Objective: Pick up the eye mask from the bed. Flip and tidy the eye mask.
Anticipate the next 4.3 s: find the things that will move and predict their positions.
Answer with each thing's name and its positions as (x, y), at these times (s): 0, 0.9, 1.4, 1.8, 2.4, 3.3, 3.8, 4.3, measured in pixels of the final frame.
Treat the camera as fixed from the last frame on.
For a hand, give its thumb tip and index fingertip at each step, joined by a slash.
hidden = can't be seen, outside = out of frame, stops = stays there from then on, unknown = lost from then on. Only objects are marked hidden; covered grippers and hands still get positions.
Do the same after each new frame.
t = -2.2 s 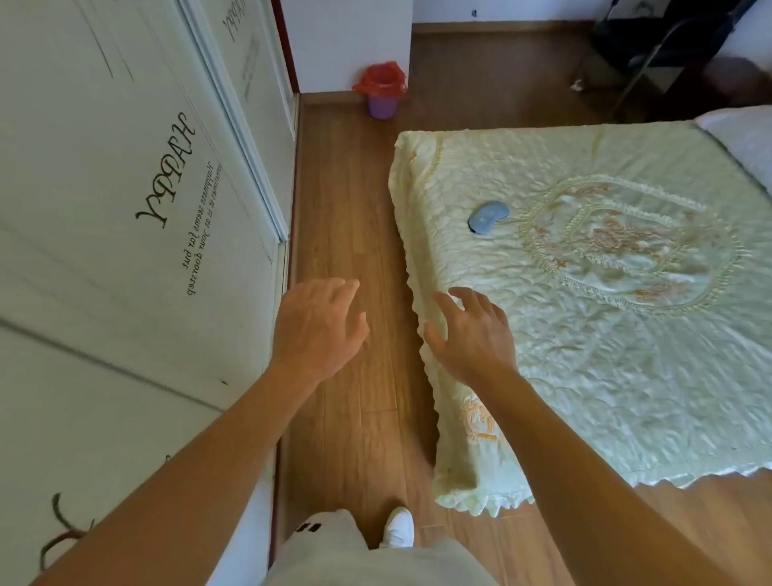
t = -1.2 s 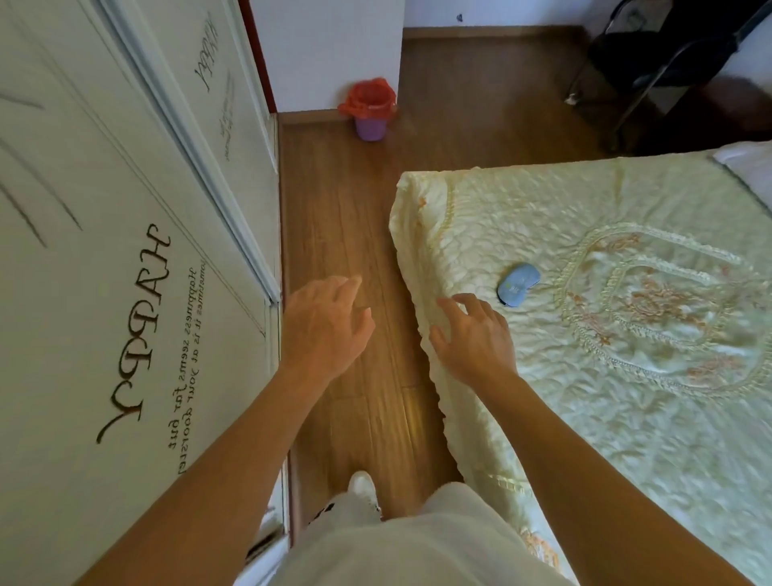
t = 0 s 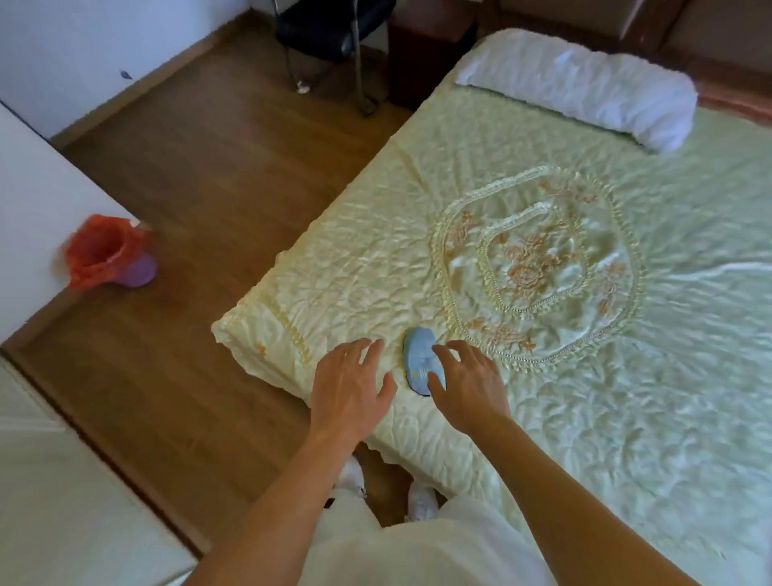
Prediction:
blue eye mask with black backing: (421, 360) (421, 360) (420, 359) (426, 356) (474, 311) (478, 275) (460, 280) (440, 267)
left hand: (387, 379)/(375, 352) (398, 360)/(418, 338) (403, 367)/(428, 357) (419, 356)/(428, 359) (480, 314)/(487, 310) (482, 290)/(484, 290) (437, 245)/(473, 270) (448, 258)/(453, 254)
right hand: (432, 381)/(438, 357) (421, 380)/(435, 361) (422, 393)/(431, 371) (441, 381)/(440, 372) (485, 289)/(486, 278) (491, 252)/(485, 229) (497, 302)/(460, 273) (482, 267)/(494, 247)

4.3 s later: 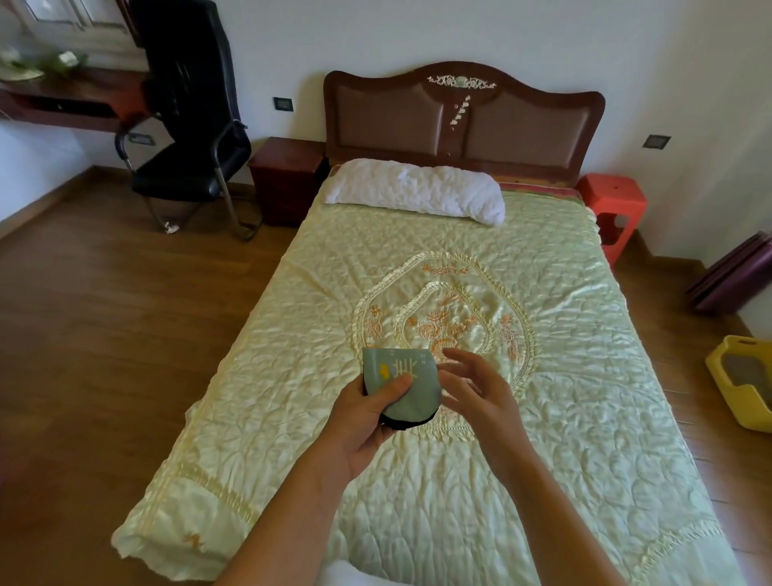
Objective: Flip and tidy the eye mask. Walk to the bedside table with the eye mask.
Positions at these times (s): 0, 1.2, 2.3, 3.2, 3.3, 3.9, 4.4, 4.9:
blue eye mask with black backing: (402, 387) (261, 572) outside outside outside outside outside (0, 184)
left hand: (410, 378)/(407, 370) (264, 559)/(251, 550) outside outside outside outside outside outside/(9, 181)
right hand: (441, 378)/(440, 355) (276, 534)/(269, 550) outside outside outside outside outside (7, 174)/(15, 183)

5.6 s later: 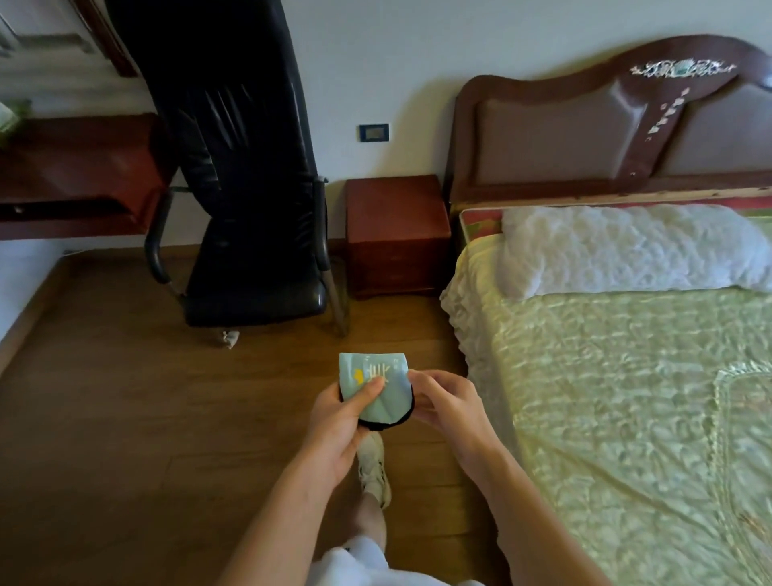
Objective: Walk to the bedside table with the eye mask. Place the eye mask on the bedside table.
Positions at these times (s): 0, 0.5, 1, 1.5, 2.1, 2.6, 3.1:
blue eye mask with black backing: (375, 389) (356, 217) (377, 162) (402, 101) (393, 129) (390, 193) (398, 201)
left hand: (383, 385)/(377, 376) (361, 212)/(358, 211) (380, 157)/(378, 157) (403, 99)/(401, 103) (395, 124)/(393, 129) (391, 191)/(389, 193) (398, 200)/(393, 204)
right hand: (407, 376)/(399, 381) (384, 203)/(379, 213) (397, 151)/(392, 160) (418, 87)/(413, 97) (410, 123)/(408, 131) (420, 213)/(421, 214) (417, 223)/(419, 217)

